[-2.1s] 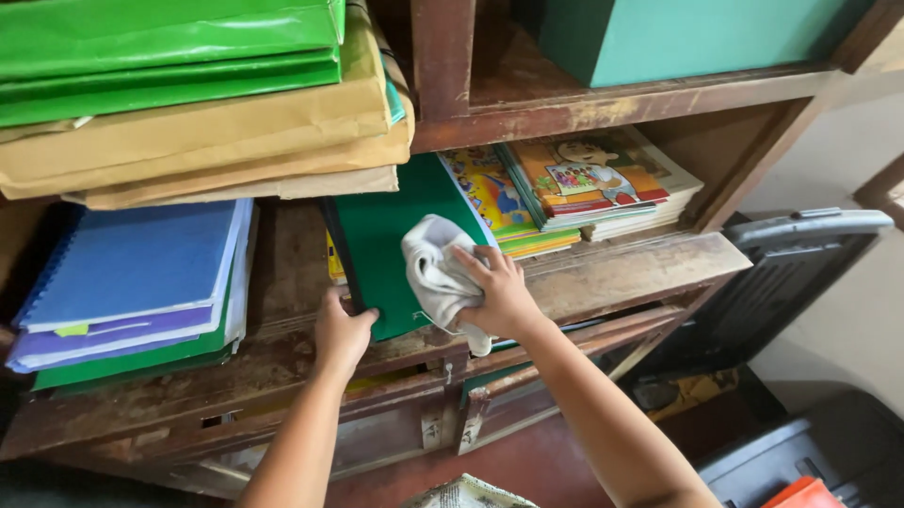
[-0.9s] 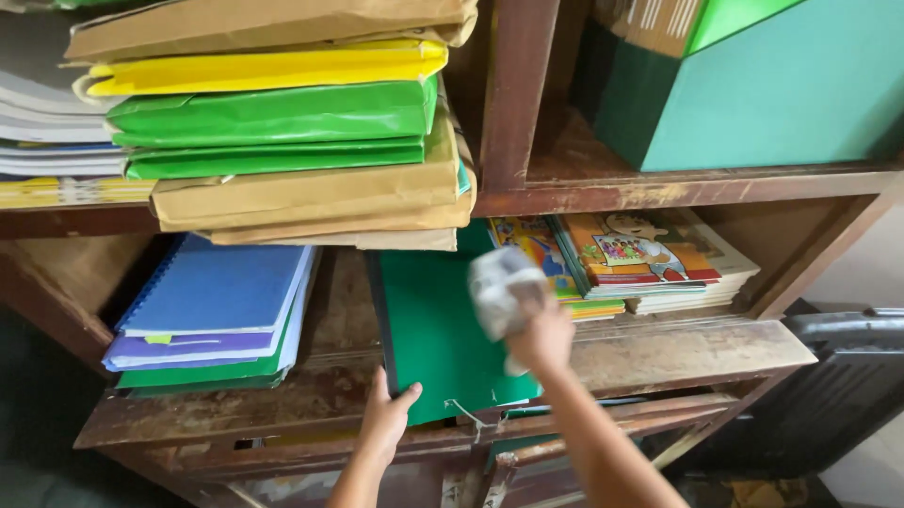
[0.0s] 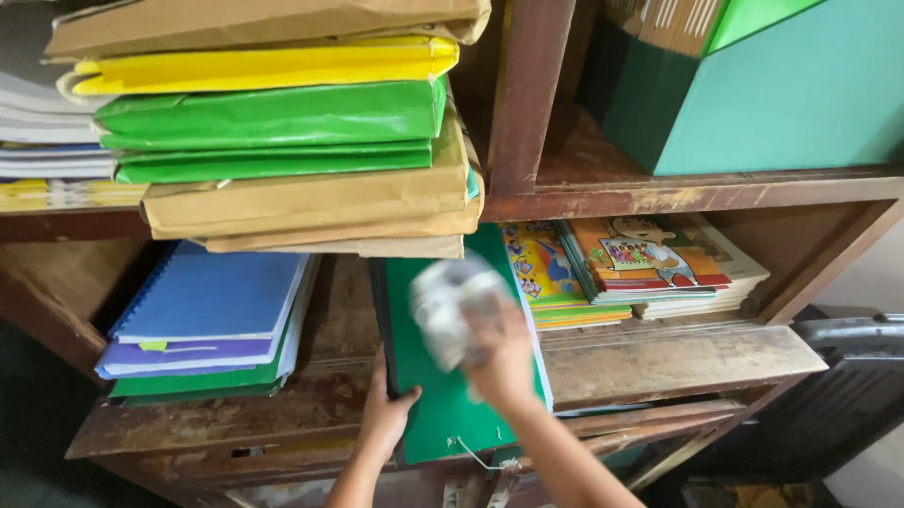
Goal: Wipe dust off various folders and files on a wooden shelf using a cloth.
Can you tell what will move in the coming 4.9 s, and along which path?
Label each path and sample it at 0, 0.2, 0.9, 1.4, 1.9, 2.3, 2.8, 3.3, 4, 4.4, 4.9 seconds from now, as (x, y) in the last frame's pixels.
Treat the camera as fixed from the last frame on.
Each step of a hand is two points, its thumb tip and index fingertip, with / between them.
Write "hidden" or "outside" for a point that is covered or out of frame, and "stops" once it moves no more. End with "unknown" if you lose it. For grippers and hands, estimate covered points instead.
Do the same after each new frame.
green folder with white printed front cover: (460, 336) (462, 338) (452, 347) (457, 341) (452, 351) (446, 344) (446, 302) (442, 302) (448, 305) (442, 313) (437, 317)
white and grey striped cloth: (455, 308) (418, 327) (456, 283) (338, 343) (393, 284) (461, 319) (466, 332) (443, 319) (587, 330) (538, 339) (554, 359)
left hand: (417, 394)/(385, 349) (413, 399)/(389, 358) (411, 400)/(371, 358) (412, 398)/(392, 386) (410, 393)/(374, 382) (401, 385)/(394, 390) (421, 327)/(401, 333) (370, 342)/(407, 347) (434, 369)/(381, 353) (419, 379)/(384, 348) (457, 403)/(428, 344)
right hand: (476, 356)/(463, 310) (447, 368)/(427, 325) (461, 314)/(464, 275) (378, 375)/(354, 339) (404, 307)/(398, 281) (481, 364)/(464, 321) (489, 373)/(485, 325) (467, 377)/(457, 320) (583, 349)/(594, 328) (556, 360)/(548, 352) (573, 355)/(560, 366)

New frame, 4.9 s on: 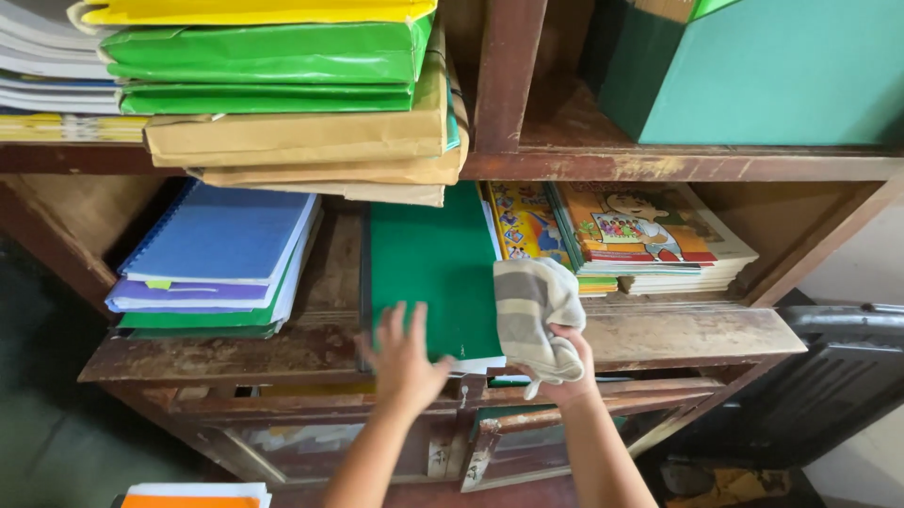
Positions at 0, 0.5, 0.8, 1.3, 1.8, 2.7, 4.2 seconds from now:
green folder with white printed front cover: (431, 275) (431, 276) (430, 272) (433, 269) (439, 280) (439, 293) (456, 301)
white and grey striped cloth: (538, 317) (565, 313) (556, 308) (548, 305) (554, 300) (514, 282) (563, 296)
left hand: (446, 355)/(422, 299) (459, 336)/(452, 332) (447, 325)/(440, 326) (452, 344)/(447, 344) (413, 350)/(358, 300) (396, 316)/(364, 318) (391, 306)/(390, 278)
right hand: (556, 315)/(544, 325) (581, 313)/(569, 325) (582, 312)/(563, 319) (564, 304)/(543, 309) (574, 296)/(556, 300) (513, 283)/(507, 287) (572, 310)/(569, 295)

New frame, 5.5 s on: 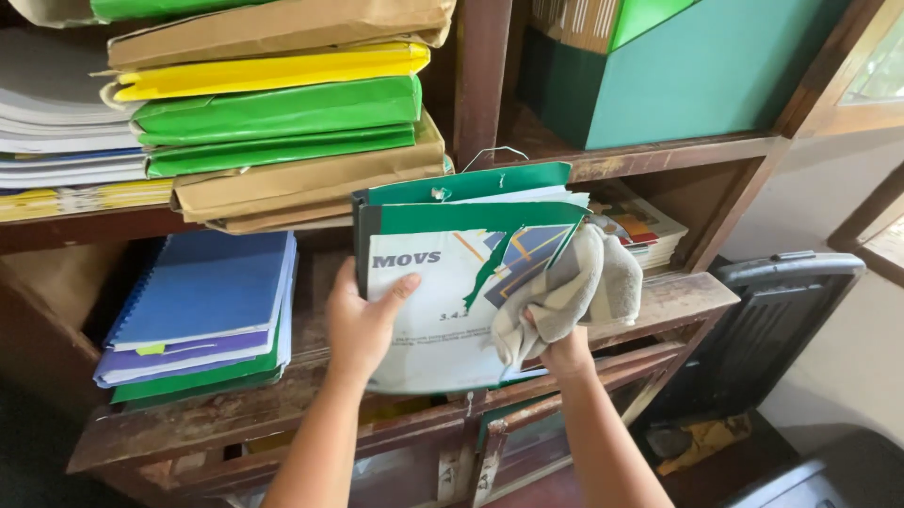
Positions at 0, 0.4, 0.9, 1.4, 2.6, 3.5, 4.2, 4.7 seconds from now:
green folder with white printed front cover: (463, 286) (477, 340) (473, 365) (443, 313) (444, 324) (442, 323) (441, 313) (441, 313)
white and grey striped cloth: (572, 289) (586, 331) (552, 317) (489, 290) (460, 249) (473, 297) (507, 317) (471, 331)
left hand: (430, 279)/(393, 274) (434, 355)/(417, 316) (426, 363)/(413, 362) (405, 316)/(362, 318) (402, 361)/(392, 351) (401, 359)/(384, 351) (406, 350)/(392, 343) (406, 351)/(393, 343)
right hand: (545, 304)/(550, 290) (553, 340)/(563, 326) (546, 326)/(538, 319) (482, 312)/(504, 280) (469, 289)/(463, 255) (488, 337)/(476, 302) (511, 357)/(507, 323) (486, 370)/(474, 335)

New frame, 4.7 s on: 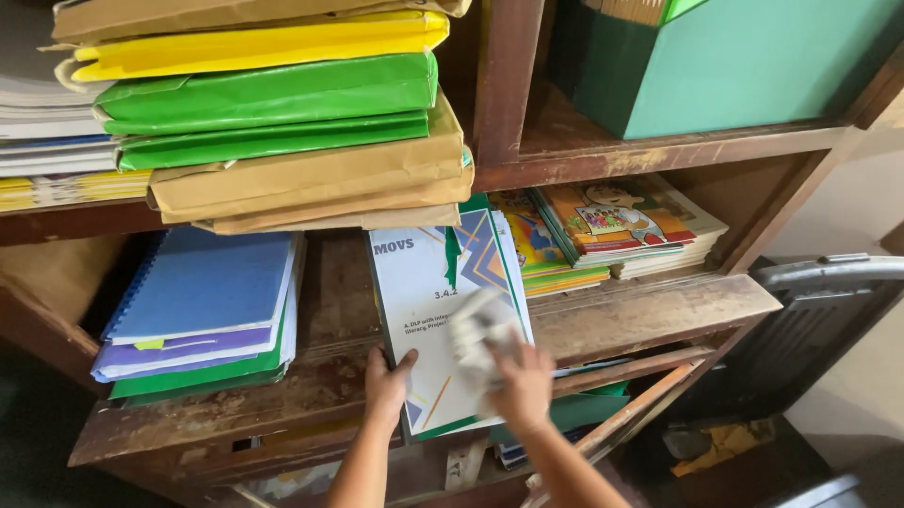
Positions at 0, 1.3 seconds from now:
white and grey striped cloth: (483, 336) (527, 315)
left hand: (413, 356)/(399, 345) (414, 344)/(384, 335)
right hand: (498, 379)/(487, 341) (523, 345)/(536, 310)

